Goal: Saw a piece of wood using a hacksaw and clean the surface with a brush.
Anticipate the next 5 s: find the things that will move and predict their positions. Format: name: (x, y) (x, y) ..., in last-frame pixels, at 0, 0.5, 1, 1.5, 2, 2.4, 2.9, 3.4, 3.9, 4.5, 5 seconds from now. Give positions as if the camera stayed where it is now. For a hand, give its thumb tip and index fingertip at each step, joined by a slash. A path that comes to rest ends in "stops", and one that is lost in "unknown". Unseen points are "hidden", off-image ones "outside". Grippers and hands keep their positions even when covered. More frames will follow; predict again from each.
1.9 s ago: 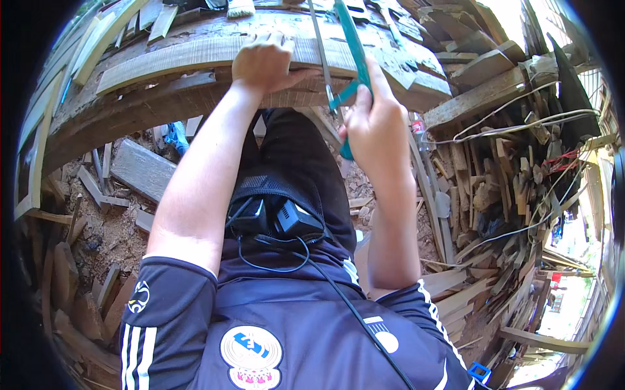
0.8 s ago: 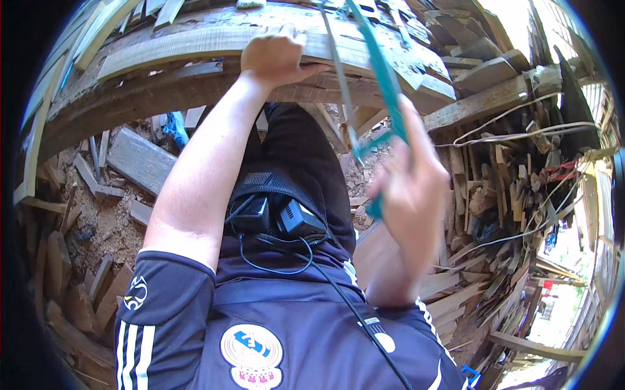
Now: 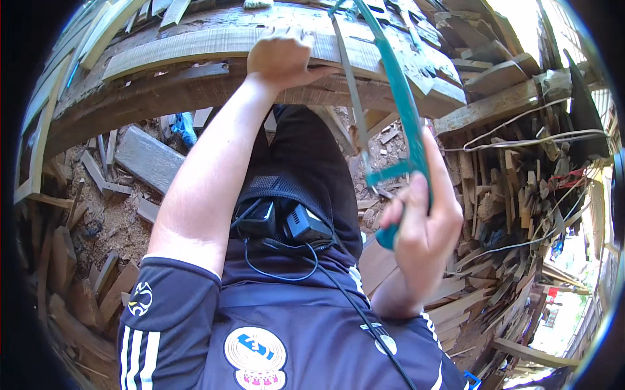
teal hacksaw: (402, 102) (386, 82) (368, 55) (365, 62) (395, 98) (405, 90) (384, 75) (360, 49) (411, 93) (374, 58) (384, 94)
right hand: (404, 165)/(414, 122) (384, 135)/(398, 98) (369, 100)/(380, 70) (380, 109)/(383, 69) (404, 153)/(409, 108) (421, 143)/(421, 103) (390, 119)/(393, 82) (368, 100)/(374, 66) (424, 146)/(419, 104) (374, 98)/(380, 68) (383, 160)/(394, 116)

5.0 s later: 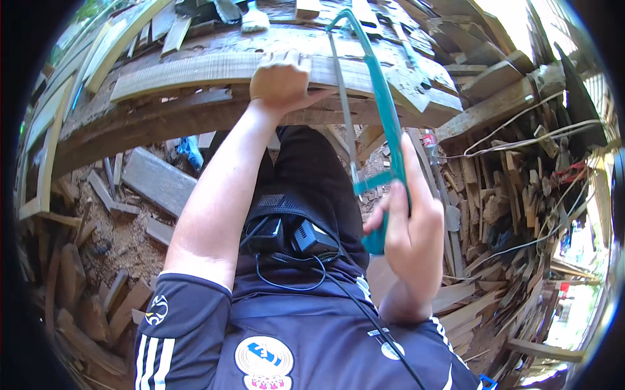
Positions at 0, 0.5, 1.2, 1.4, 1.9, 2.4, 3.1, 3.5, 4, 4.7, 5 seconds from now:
teal hacksaw: (387, 112) (381, 85) (388, 123) (361, 77) (369, 88) (392, 121) (380, 99) (399, 108) (377, 83) (383, 102) (381, 95)
right hand: (388, 177)/(398, 132) (384, 126)/(391, 93) (394, 184)/(398, 141) (370, 128)/(378, 89) (372, 147)/(383, 105) (405, 175)/(408, 131) (394, 147)/(397, 110) (413, 143)/(405, 100) (384, 133)/(387, 98) (390, 145)/(392, 112) (390, 147)/(396, 108)

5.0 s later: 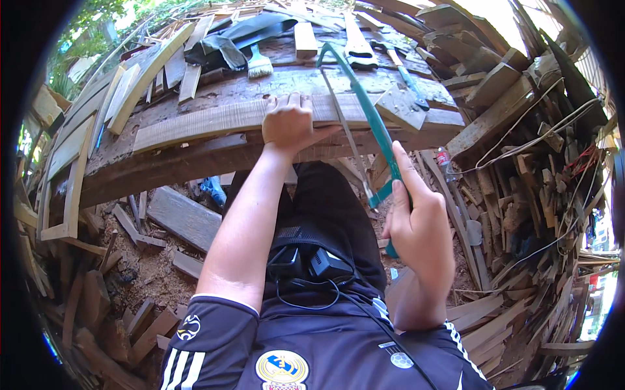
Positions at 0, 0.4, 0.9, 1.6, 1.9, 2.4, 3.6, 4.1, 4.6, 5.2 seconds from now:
teal hacksaw: (377, 129) (379, 136) (356, 99) (376, 132) (386, 135) (359, 125) (387, 173) (401, 154) (370, 138) (391, 149)
right hand: (390, 175)/(392, 138) (393, 182)/(395, 145) (365, 150)/(373, 119) (379, 179)/(387, 139) (383, 201)/(396, 166) (360, 178)/(368, 157) (391, 258)/(405, 280) (397, 226)/(401, 223) (374, 190)/(376, 200) (398, 220)/(400, 238)

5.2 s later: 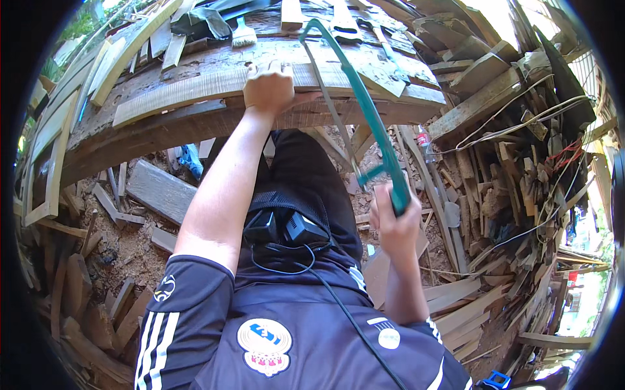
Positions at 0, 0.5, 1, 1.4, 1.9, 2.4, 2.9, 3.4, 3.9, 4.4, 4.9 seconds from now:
teal hacksaw: (370, 117) (364, 122) (361, 111) (367, 93) (378, 130) (384, 148) (386, 145) (375, 118) (364, 90) (369, 92) (385, 118)
long wooden plank with end block: (268, 78) (266, 77) (278, 77) stops
left hand: (318, 96)/(282, 68) (317, 96)/(276, 74) (326, 96)/(287, 80) (321, 103)/(288, 74) (319, 96)/(293, 64) (319, 95)/(294, 63) (321, 95)/(294, 68) (317, 96)/(296, 68) (325, 96)/(294, 78) (321, 97)/(294, 72) (329, 95)/(296, 80)
right hand: (374, 187)/(376, 205) (383, 194)/(386, 210) (359, 174)/(360, 186) (362, 136)/(361, 149) (372, 195)/(370, 204) (380, 219)/(379, 234) (381, 219)/(381, 231) (366, 176)/(368, 191) (355, 128)/(356, 142) (356, 125)/(360, 136) (375, 167)/(377, 180)

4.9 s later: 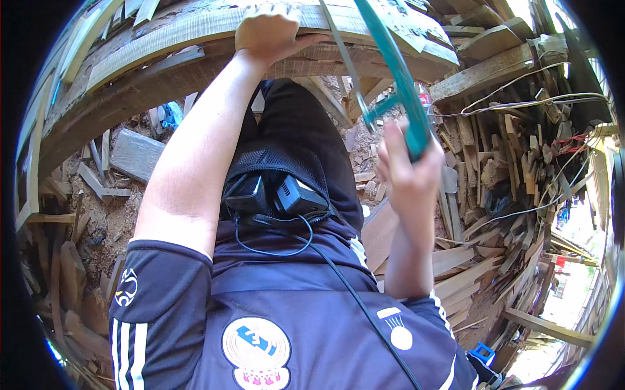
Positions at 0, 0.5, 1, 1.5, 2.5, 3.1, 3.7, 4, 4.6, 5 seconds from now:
teal hacksaw: (396, 66) (407, 96) (385, 77) (369, 25) (387, 36) (401, 23) (398, 32) (398, 33) stops
long wooden plank with end block: (266, 19) (262, 19) (262, 21) (263, 24) (269, 46) stops
left hand: (325, 42)/(286, 27) (324, 41)/(282, 29) (323, 39)/(282, 30) (315, 44)/(284, 14) (162, 15)/(147, 3) (139, 24)/(122, 17) outside outside outside outside
right hand: (382, 122)/(384, 138) (403, 195)/(401, 206) (381, 159)/(380, 176) (361, 63)/(360, 80) (381, 123)/(378, 134) (396, 111)/(389, 134) (388, 110)/(383, 130) (388, 113)/(382, 133) (383, 114)/(377, 128) (386, 105)/(381, 125)

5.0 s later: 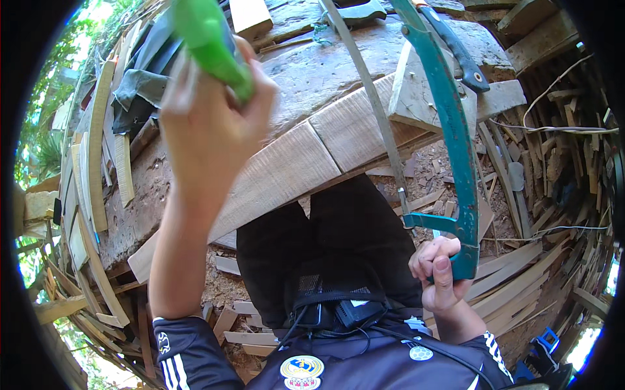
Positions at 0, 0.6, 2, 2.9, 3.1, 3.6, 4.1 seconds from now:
teal hacksaw: (449, 112) (451, 118) (453, 119) (424, 144) (415, 135) (418, 146) (409, 177)
long wooden plank with end block: (291, 164) (291, 164) (291, 164) (248, 163) (249, 158) (276, 169) (282, 186)
green-handled paintbrush: (229, 70) (234, 134) (218, 193) (201, 126) stops
left hand: (260, 71)/(250, 68) (258, 97)/(235, 106) (211, 173)/(184, 177) (317, 174)/(259, 120) (315, 169)/(263, 121) (316, 180)/(300, 139) (300, 184)/(325, 164)
right hand: (439, 260)/(435, 267) (437, 266)/(430, 282) (435, 266)/(430, 280) (414, 229)/(419, 226) (409, 226)/(413, 230) (415, 257)/(416, 259) (419, 273)/(421, 272)

